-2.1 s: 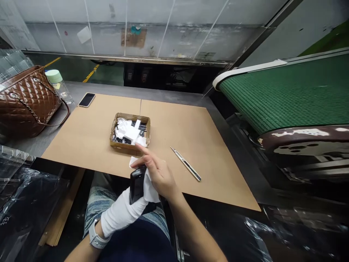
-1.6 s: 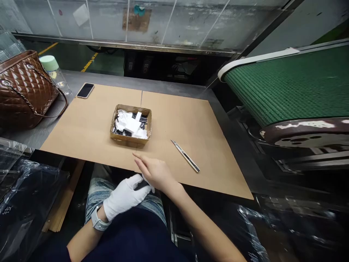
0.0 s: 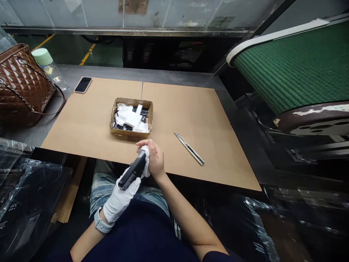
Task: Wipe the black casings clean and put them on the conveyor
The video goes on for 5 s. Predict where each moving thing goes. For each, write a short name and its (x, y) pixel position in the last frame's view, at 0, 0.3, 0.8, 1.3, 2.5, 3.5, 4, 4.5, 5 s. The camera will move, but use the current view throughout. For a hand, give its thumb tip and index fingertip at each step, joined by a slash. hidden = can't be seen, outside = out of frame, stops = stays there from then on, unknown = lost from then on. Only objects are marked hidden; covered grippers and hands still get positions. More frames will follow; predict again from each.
black ribbed casing: hidden (129, 164) (134, 165) (140, 168) (118, 162) (123, 159) (129, 160) (124, 159) (131, 161)
white wiping cloth: (145, 160) (139, 160) (145, 172) (151, 174) (136, 171) (141, 178) (143, 181) (140, 183) (143, 180)
right hand: (150, 141)/(137, 148) (144, 151)/(134, 150) (146, 167)/(141, 165) (156, 165)/(143, 165) (138, 167)/(132, 162) (138, 166)/(134, 165) (140, 167)/(136, 167) (136, 169)/(133, 162) (151, 162)/(139, 167)

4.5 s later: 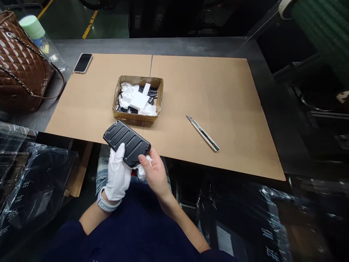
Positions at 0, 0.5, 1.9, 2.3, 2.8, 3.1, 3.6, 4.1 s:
black ribbed casing: (127, 143) (134, 145) (131, 139) (134, 139) (136, 143) (138, 140) (126, 151) (123, 152)
white wiping cloth: (143, 168) (147, 165) (146, 169) (147, 170) (147, 170) (144, 172) (138, 178) (154, 172)
left hand: (122, 143)/(121, 135) (128, 142)/(131, 138) unknown
right hand: (139, 154)/(136, 147) (157, 147)/(143, 152) (152, 152)/(145, 163) (150, 150)/(147, 163) (151, 150)/(147, 164) (148, 156)/(145, 162) (124, 179)/(127, 175) (148, 160)/(146, 163)

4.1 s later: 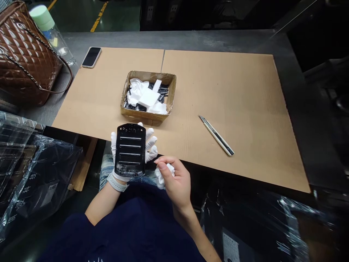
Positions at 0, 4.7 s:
black ribbed casing: (130, 151) (109, 136)
white wiping cloth: (164, 174) (122, 154)
white rectangular pad: (149, 99) (126, 116)
left hand: (114, 133)/(139, 124) (109, 132)/(120, 128)
right hand: (158, 161)/(154, 164) (123, 126)/(124, 122)

